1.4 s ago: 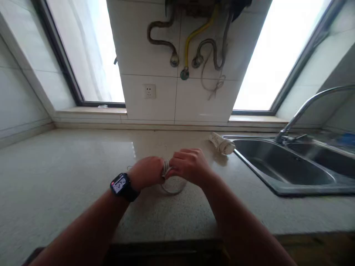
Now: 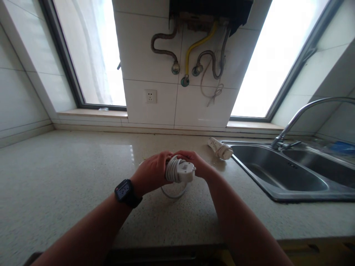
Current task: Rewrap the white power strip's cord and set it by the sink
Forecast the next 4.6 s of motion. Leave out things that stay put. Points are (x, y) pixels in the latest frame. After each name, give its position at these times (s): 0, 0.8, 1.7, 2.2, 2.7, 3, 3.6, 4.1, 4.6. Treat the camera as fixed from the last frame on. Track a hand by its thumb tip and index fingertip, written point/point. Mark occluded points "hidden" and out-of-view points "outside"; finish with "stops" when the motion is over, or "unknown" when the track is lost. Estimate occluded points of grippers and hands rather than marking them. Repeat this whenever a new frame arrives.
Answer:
white power strip with cord: (174, 170) (163, 156) (167, 157) (167, 150) (168, 146) (176, 144) (172, 148) (167, 146) (174, 145)
left hand: (174, 177)/(173, 154) (168, 160)/(152, 131) (170, 165)/(173, 158) (170, 159)/(164, 151) (165, 156)/(164, 144) (168, 156)/(171, 142) (170, 164)/(170, 148) (165, 157)/(162, 143) (166, 156)/(166, 140)
right hand: (175, 158)/(172, 159) (163, 178)/(169, 166) (175, 158)/(172, 162) (176, 150)/(174, 155) (168, 154)/(168, 155) (171, 149)/(169, 153) (173, 156)/(172, 154) (172, 152)/(172, 160) (172, 150)/(171, 156)

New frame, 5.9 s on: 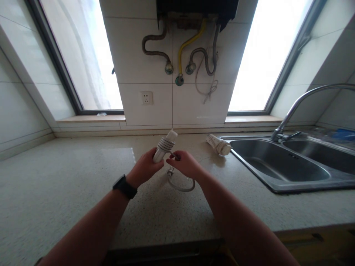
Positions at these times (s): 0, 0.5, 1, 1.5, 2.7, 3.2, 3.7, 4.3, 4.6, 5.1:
white power strip with cord: (164, 149) (168, 149) (165, 153) (165, 152) (164, 147) (166, 149) (163, 152) (163, 150) (160, 145) (149, 147)
left hand: (164, 161)/(163, 157) (163, 161)/(162, 152) (170, 165)/(169, 155) (169, 163)/(167, 153) (168, 161)/(165, 145) (167, 156)/(167, 144) (163, 153)/(163, 145) (167, 155)/(166, 151) (164, 154)/(161, 148) (154, 146)/(152, 146)
right hand: (166, 160)/(170, 161) (165, 155)/(167, 161) (169, 152)/(172, 162) (171, 153)/(172, 160) (173, 150)/(178, 161) (175, 148)/(180, 158) (174, 150)/(180, 160) (175, 153)/(176, 160) (171, 157)/(171, 162) (166, 161)/(167, 167)

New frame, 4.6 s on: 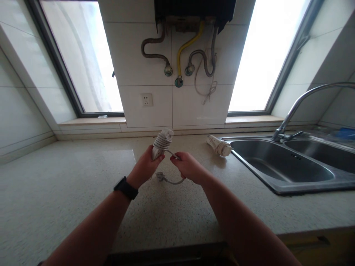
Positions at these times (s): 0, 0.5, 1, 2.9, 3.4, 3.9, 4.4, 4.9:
white power strip with cord: (160, 147) (149, 149) (150, 152) (172, 181) (175, 191) (177, 192) (156, 157) (154, 158)
left hand: (164, 156)/(161, 150) (154, 148)/(152, 148) (155, 151)/(155, 153) (170, 194)/(166, 179) unknown
right hand: (171, 159)/(171, 164) (166, 163)/(167, 169) (179, 151)/(176, 156) (170, 175)/(177, 172) (169, 182)/(173, 175) (168, 167)/(169, 166) (170, 162)/(172, 158) (168, 173)/(167, 162)

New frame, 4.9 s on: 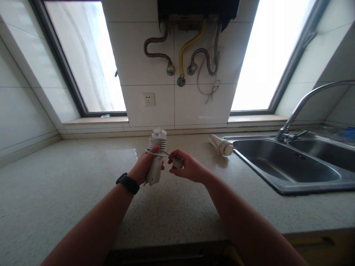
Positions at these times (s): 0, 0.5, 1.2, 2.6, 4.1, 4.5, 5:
left hand: (158, 147)/(162, 156) (165, 151)/(168, 155) (167, 148)/(168, 150) (164, 148)/(164, 148) (165, 150)/(160, 145) stops
right hand: (171, 172)/(169, 160) (168, 161)/(176, 148) (169, 157)/(173, 144) (172, 158)/(169, 149) (173, 156)/(173, 147) (171, 154)/(171, 149) (170, 155)/(166, 145)

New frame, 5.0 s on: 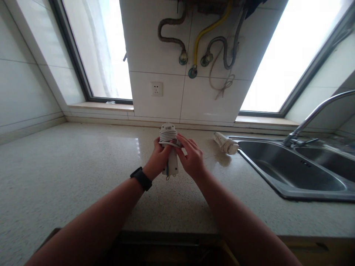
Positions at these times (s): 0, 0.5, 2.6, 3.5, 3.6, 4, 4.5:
left hand: (173, 141)/(165, 136) (170, 143)/(165, 135) (171, 143)/(171, 141) (169, 139)/(166, 139) (168, 139)/(166, 140) (171, 140)/(171, 140) (175, 145)/(171, 138)
right hand: (177, 148)/(174, 137) (175, 147)/(172, 146) (176, 147)/(175, 140) (185, 143)/(180, 142) (181, 143)/(179, 142) (182, 141)/(181, 142) (176, 152)/(178, 151)

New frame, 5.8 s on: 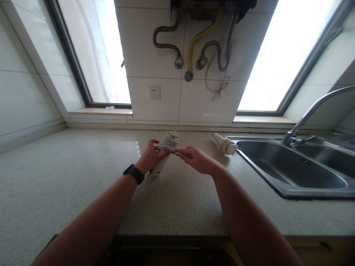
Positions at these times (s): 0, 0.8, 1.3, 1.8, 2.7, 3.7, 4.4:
white power strip with cord: (164, 153) (164, 154) (165, 155) (166, 153) (166, 150) (173, 156) (170, 161)
left hand: (170, 151)/(160, 144) (166, 145)/(167, 152) (169, 146)/(168, 150) (172, 150)/(167, 148) (172, 159)/(165, 148) unknown
right hand: (184, 158)/(174, 151) (183, 161)/(173, 153) (184, 157)/(177, 155) (175, 163)/(178, 160) (182, 167)/(182, 165) (177, 155)/(177, 147) (178, 165)/(168, 155)

